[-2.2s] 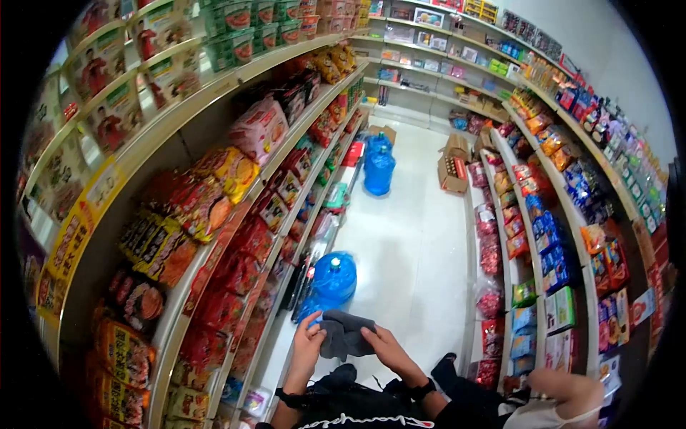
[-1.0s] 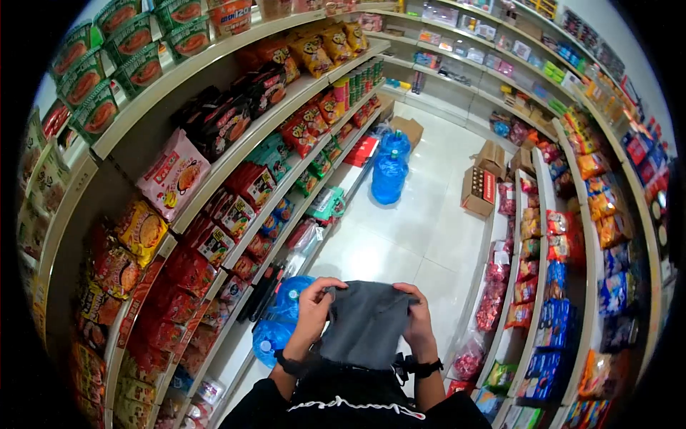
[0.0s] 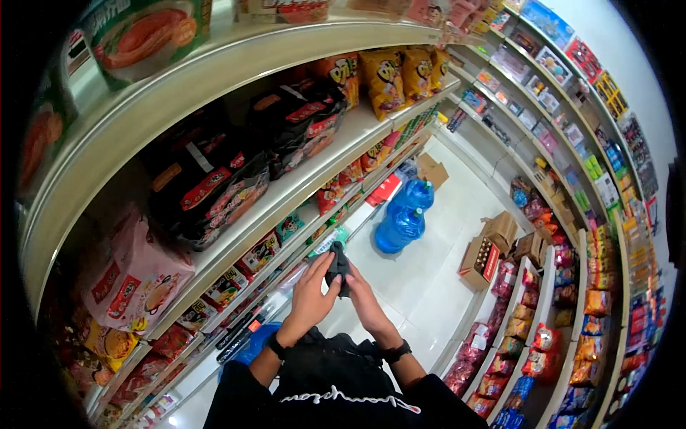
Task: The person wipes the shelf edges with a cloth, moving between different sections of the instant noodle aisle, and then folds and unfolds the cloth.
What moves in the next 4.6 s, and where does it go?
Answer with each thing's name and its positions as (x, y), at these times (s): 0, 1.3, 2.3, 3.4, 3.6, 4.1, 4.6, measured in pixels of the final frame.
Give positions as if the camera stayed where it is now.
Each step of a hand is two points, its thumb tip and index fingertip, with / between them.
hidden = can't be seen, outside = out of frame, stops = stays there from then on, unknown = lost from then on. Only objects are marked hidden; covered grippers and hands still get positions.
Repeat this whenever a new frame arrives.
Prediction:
dark gray cloth: (339, 267) (284, 285) (302, 264) (281, 287) (284, 290) (293, 290) (290, 285)
left hand: (337, 278)/(332, 255) (286, 293)/(270, 276) (293, 281)/(295, 273) (277, 285)/(264, 273) (278, 286)/(267, 269) (288, 289)/(288, 270) (291, 286)/(285, 278)
right hand: (345, 279)/(342, 257) (298, 279)/(294, 272) (321, 261)/(315, 257) (297, 294)/(295, 286) (291, 298)/(289, 289) (293, 294)/(292, 285) (300, 291)/(300, 284)

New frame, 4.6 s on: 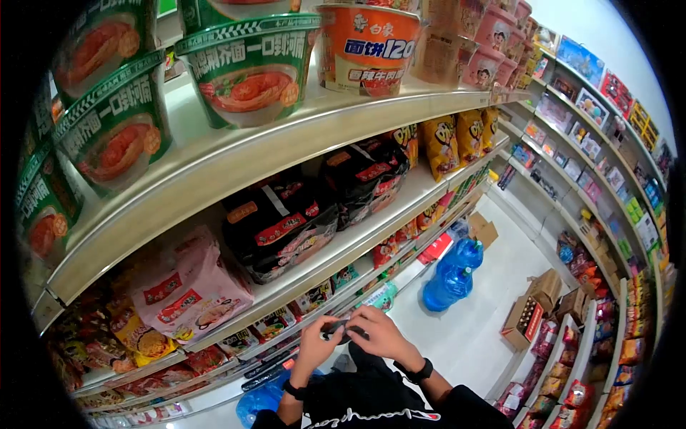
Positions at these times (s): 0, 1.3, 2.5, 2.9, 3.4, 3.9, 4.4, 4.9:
dark gray cloth: (342, 327) (397, 292) (360, 330) (343, 329) (338, 336) (326, 324) (314, 325) (335, 331)
left hand: (342, 328)/(337, 320) (390, 293)/(384, 287) (353, 323)/(350, 319) (328, 316)/(325, 312) (320, 311)/(315, 309) (304, 311)/(303, 310) (290, 317)/(289, 314) (337, 327)/(334, 316)
right hand: (351, 333)/(352, 327) (395, 291)/(399, 285) (370, 336)/(375, 328) (363, 334)/(367, 326) (345, 334)/(341, 310) (341, 325)/(336, 317) (330, 320)/(329, 312) (342, 322)/(345, 313)

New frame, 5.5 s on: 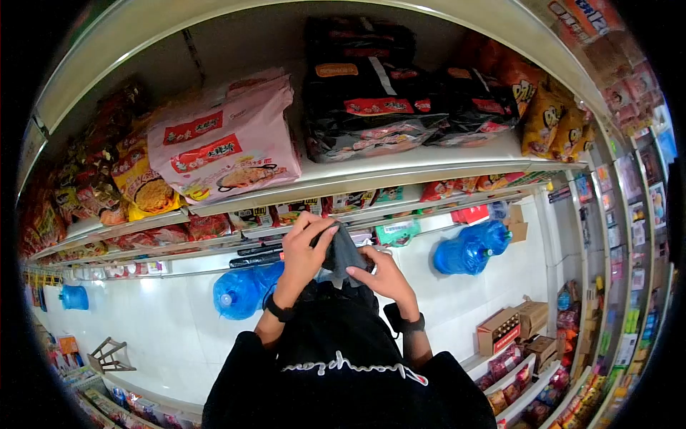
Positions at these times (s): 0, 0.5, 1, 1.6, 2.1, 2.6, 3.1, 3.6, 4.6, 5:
dark gray cloth: (342, 253) (345, 242) (339, 242) (340, 244) (360, 254) (355, 256) (346, 244) (357, 242) (386, 238) (391, 224)
left hand: (335, 229)/(332, 221) (322, 238)/(324, 229) (306, 226)/(302, 222) (305, 230)/(304, 228) (341, 247)/(331, 228) (334, 254)/(330, 248) (330, 250)/(329, 233) (346, 235)/(342, 225) (377, 226)/(379, 214) (388, 233)/(391, 218)
right hand: (349, 268)/(354, 255) (346, 246)/(343, 234) (357, 247)/(362, 229) (371, 246)/(367, 228) (366, 255)/(363, 243) (371, 243)/(368, 238) (360, 242)/(359, 234) (365, 245)/(367, 241) (396, 243)/(398, 236) (395, 239)/(397, 229)

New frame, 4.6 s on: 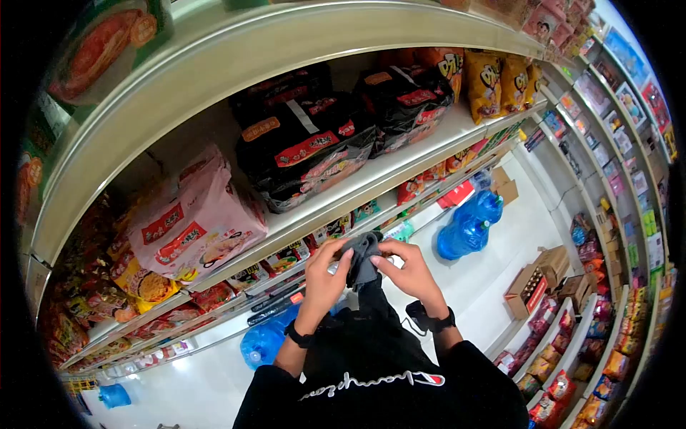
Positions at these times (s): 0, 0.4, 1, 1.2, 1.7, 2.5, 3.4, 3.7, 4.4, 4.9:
dark gray cloth: (362, 258) (362, 245) (348, 237) (351, 239) (351, 237) (343, 246) (352, 255) (364, 252) stops
left hand: (350, 251)/(348, 240) (362, 254)/(359, 240) (331, 225)/(332, 224) (335, 223)/(336, 221) (333, 226)/(337, 227) (333, 241)/(336, 242) (348, 229)/(351, 226) (363, 226)/(365, 224) (363, 223)/(365, 223) (370, 230)/(375, 227)
right hand: (373, 261)/(374, 253) (371, 257)/(371, 246) (371, 262)/(374, 254) (367, 268)/(368, 260) (351, 264)/(360, 253) (348, 262)/(356, 247) (362, 281)/(365, 274) (370, 273)/(372, 264) (364, 263)/(381, 240) (365, 262)/(369, 244)

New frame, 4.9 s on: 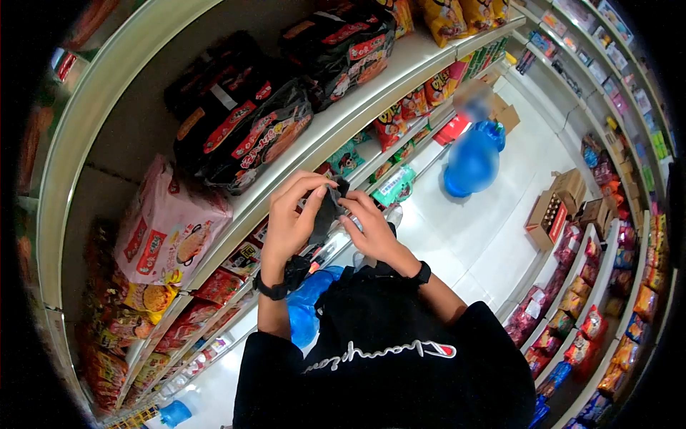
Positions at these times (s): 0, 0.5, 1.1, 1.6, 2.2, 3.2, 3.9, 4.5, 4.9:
dark gray cloth: (329, 206) (329, 208) (325, 203) (350, 217) (364, 217) (378, 220) (405, 231) (416, 223) (418, 221)
left hand: (322, 189)/(328, 184) (310, 186)/(314, 183) (302, 180)/(306, 179) (303, 204)/(307, 203) (325, 224)/(325, 216) (338, 226)/(337, 220) (391, 234)/(393, 208) (395, 235)/(388, 224) (391, 231)/(386, 224)
right hand: (340, 222)/(340, 202) (337, 234)/(351, 222) (344, 232)/(350, 221) (386, 217)/(391, 209) (406, 215)/(410, 207) (409, 219)/(421, 210) (415, 220)/(416, 210) (428, 214)/(427, 204) (429, 213)/(428, 202)

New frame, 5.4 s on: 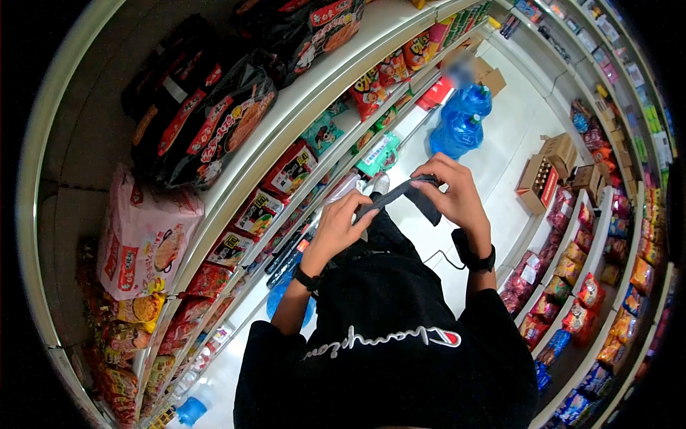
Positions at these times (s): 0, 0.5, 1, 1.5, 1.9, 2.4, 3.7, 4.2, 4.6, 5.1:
dark gray cloth: (405, 196) (406, 195) (401, 194) (399, 196) (395, 197) (380, 198) (364, 193) (361, 207) (362, 209) (362, 216)
left hand: (374, 212)/(367, 204) (368, 209)/(364, 204) (357, 204)/(351, 198) (356, 204)/(351, 198) (356, 205)/(348, 203) (350, 197)/(348, 198) (356, 209)/(358, 192) (343, 216)/(350, 202) (345, 222)/(352, 206) (346, 224)/(354, 209)
right hand: (416, 187)/(417, 176) (420, 183)/(422, 176) (416, 187)/(420, 180) (418, 188)/(423, 181) (415, 182)/(417, 180) (401, 187)/(404, 186) (386, 204)/(364, 203) (382, 216)/(381, 197) (376, 222)/(380, 201) (377, 225)/(380, 219)

